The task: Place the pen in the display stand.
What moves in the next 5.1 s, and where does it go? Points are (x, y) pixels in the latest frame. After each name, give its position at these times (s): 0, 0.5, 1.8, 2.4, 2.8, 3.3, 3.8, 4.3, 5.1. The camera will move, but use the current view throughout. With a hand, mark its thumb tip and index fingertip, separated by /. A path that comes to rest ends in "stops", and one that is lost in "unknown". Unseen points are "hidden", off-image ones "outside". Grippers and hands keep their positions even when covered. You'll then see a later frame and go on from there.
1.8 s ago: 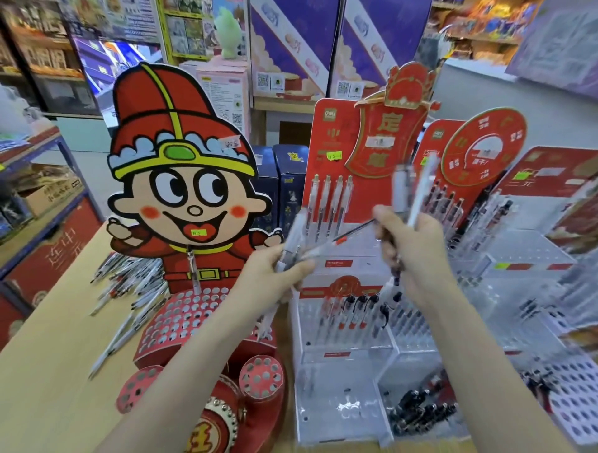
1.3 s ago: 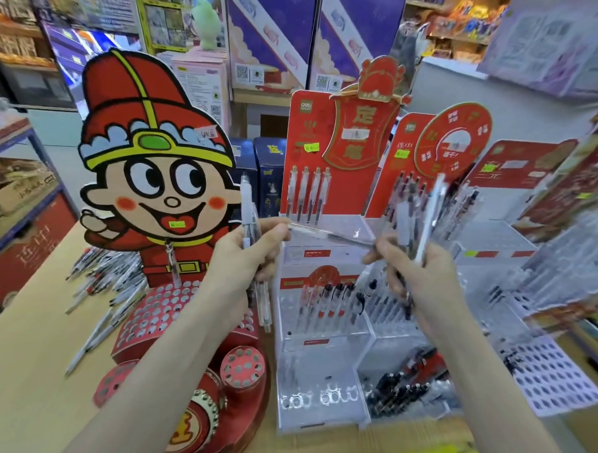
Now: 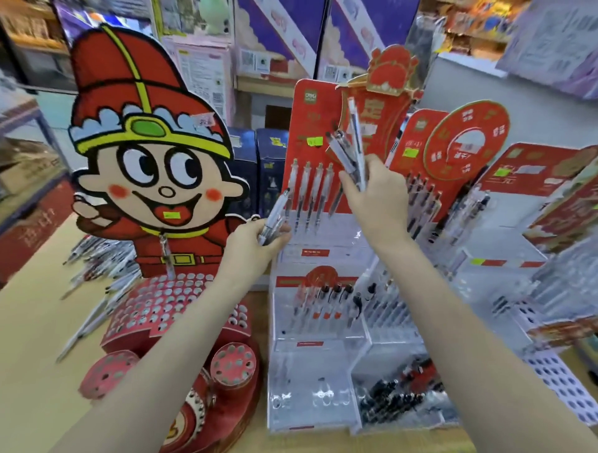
clear gel pen with white clip: (338, 196) (330, 212) (334, 196) stops
clear gel pen with white clip: hidden hidden (335, 245) (331, 275) (357, 198) (343, 204) (345, 196) stops
small bunch of clear pens: (275, 220) (273, 224) (264, 209) (284, 201) (273, 211) (272, 221) (274, 219) (306, 236) hidden
bunch of gel pens: (350, 159) (344, 173) (392, 245) (347, 222) (390, 166) (358, 173) (379, 207) (371, 213) (418, 266)
left hand: (286, 230)/(287, 227) (285, 230)/(288, 227) (302, 215)/(308, 219) (322, 220)/(320, 220) (286, 224)/(285, 221) (287, 231)/(287, 224) (288, 233)/(290, 227) (322, 257)/(323, 257) (339, 246)/(349, 239)
right hand: (342, 164)/(353, 164) (331, 187)/(339, 192) (358, 271)/(366, 273) (322, 251)/(328, 258) (374, 174)/(375, 182) (349, 187)/(355, 198) (365, 200)/(357, 211) (339, 208)/(339, 209) (379, 270)/(374, 278)

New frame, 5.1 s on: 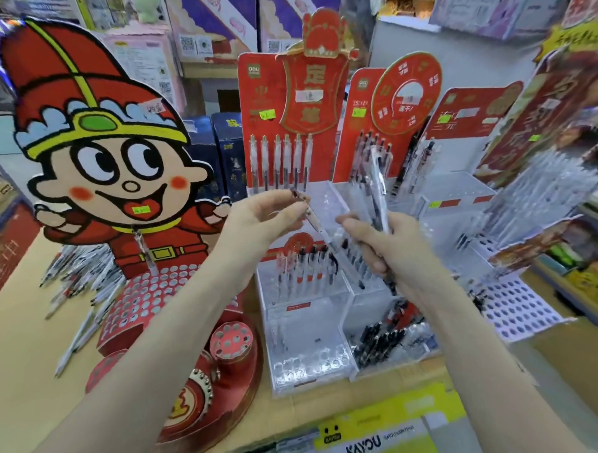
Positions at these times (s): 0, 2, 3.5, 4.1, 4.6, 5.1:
bunch of gel pens: (376, 210) (154, 234) (221, 204) (157, 216) (164, 227) (178, 243)
clear pen with dark clip: (322, 234) (143, 261) (147, 248) stops
clear pen with grey grip: hidden hidden (174, 239) (153, 251) (157, 253) (161, 249)
left hand: (303, 205)/(311, 197) (131, 311)/(147, 286) (124, 284)/(128, 283) (145, 306)/(146, 286) (143, 304)/(144, 283) (147, 300)/(144, 269)
right hand: (342, 219)/(341, 229) (145, 253)/(158, 250) (199, 215)/(197, 229) (155, 225)/(165, 226) (155, 239)/(170, 239) (167, 260)/(178, 262)

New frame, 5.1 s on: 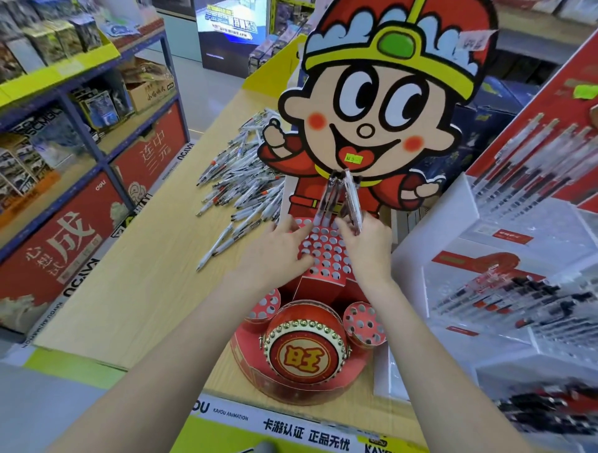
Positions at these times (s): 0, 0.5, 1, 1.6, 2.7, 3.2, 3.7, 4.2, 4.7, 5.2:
bunch of gel pens: (353, 204) (381, 264) hidden hidden hidden hidden hidden hidden hidden hidden
clear pen with dark clip: hidden hidden (411, 263) (425, 280) (354, 205) stops
white pen: hidden hidden (462, 258) (456, 258) (373, 197) (354, 200) (436, 221) outside outside outside
left hand: (310, 249)/(311, 215) (367, 239)/(369, 233) (411, 238)/(409, 230) (354, 265)/(362, 255) (319, 244)/(318, 219) (317, 250)/(307, 240) (321, 245)/(321, 221) outside outside outside
right hand: (338, 217)/(344, 222) (359, 264)/(336, 266) (421, 278)/(416, 268) (423, 275)/(429, 279) (349, 205)/(355, 209) (351, 206)/(351, 213) (452, 230)/(432, 247) outside outside outside

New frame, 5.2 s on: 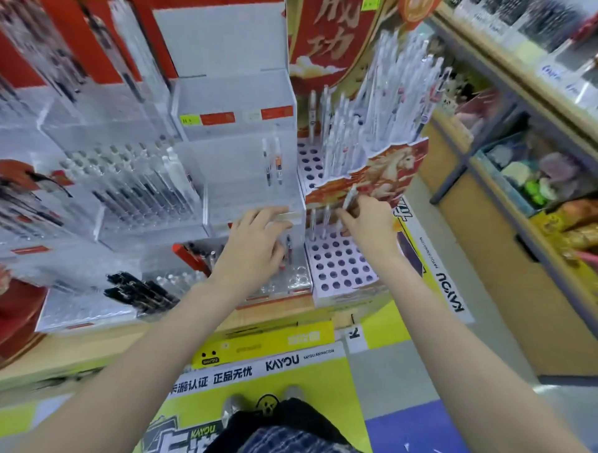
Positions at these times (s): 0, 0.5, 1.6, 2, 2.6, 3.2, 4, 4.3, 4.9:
white pen: (347, 205) (338, 219) hidden hidden hidden hidden hidden hidden hidden
left hand: (275, 243)/(285, 236) (274, 232)/(291, 218) outside outside outside outside outside outside outside
right hand: (340, 206)/(349, 214) (334, 225)/(338, 229) outside outside outside outside outside outside outside

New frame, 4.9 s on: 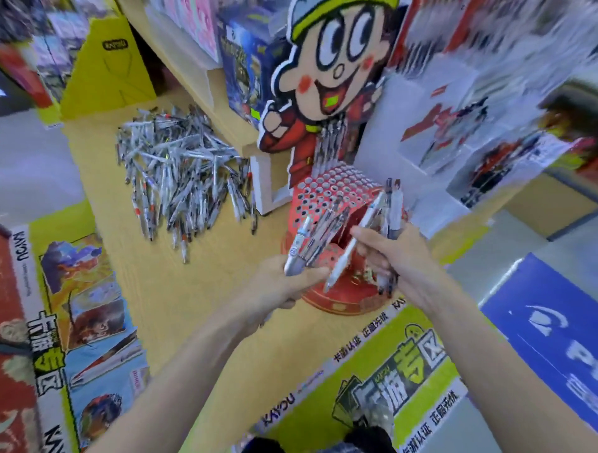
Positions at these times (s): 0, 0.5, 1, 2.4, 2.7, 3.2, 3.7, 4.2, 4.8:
slim white pen: (353, 243) outside outside (586, 96) hidden hidden hidden hidden hidden
handful of mixed pens: (313, 241) (574, 201) (589, 123) (560, 93) (594, 70) outside (540, 106) (338, 170) (307, 180)
clear pen with dark clip: (386, 224) outside outside outside outside outside outside (401, 139) (362, 139)
gel pen with frosted grip: (396, 224) outside outside outside outside outside (591, 58) (398, 111) (350, 119)
left hand: (328, 270)/(324, 278) (586, 231)/(566, 241) (581, 134)/(591, 138) (574, 93)/(560, 104) (594, 80)/outside outside (534, 111)/(540, 135) (354, 175)/(344, 180) (321, 187)/(317, 188)
right hand: (350, 232)/(363, 240) outside outside (590, 101)/(587, 102) outside outside (590, 74)/(575, 76) (391, 116)/(398, 125) (347, 122)/(352, 124)

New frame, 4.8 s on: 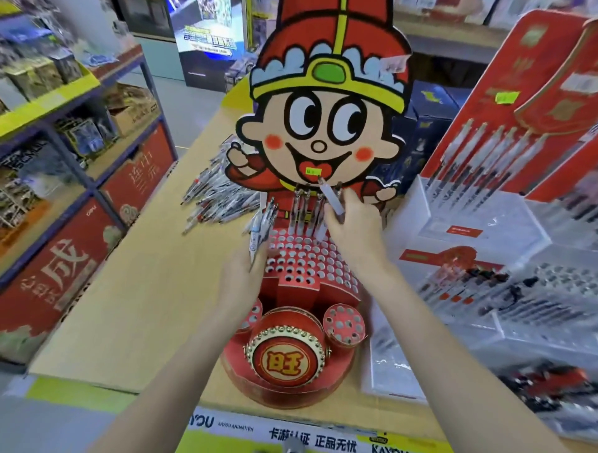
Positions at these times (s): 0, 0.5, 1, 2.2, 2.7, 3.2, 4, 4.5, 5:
handful of mixed pens: (262, 227) (262, 225) (264, 225) (266, 226) (268, 235) (253, 229) (269, 235) (259, 230) (247, 223)
clear pen with dark clip: (323, 222) (323, 207) (320, 210) (320, 210) hidden hidden hidden hidden hidden
gel pen with frosted grip: (332, 199) (317, 210) (322, 216) (315, 214) (319, 218) (326, 209) (311, 212) (309, 211) (306, 211)
left hand: (264, 240)/(274, 242) (265, 237)/(274, 242) (263, 239)/(274, 242) (271, 241)/(268, 240) (268, 245)/(267, 230) (259, 245)/(260, 239) (263, 242)/(268, 239) unknown
right hand: (326, 200)/(334, 206) (319, 215)/(328, 209) (317, 216)/(330, 222) (320, 201)/(327, 209) (317, 207)/(325, 223) (309, 211)/(322, 227) (315, 194)/(322, 207) unknown

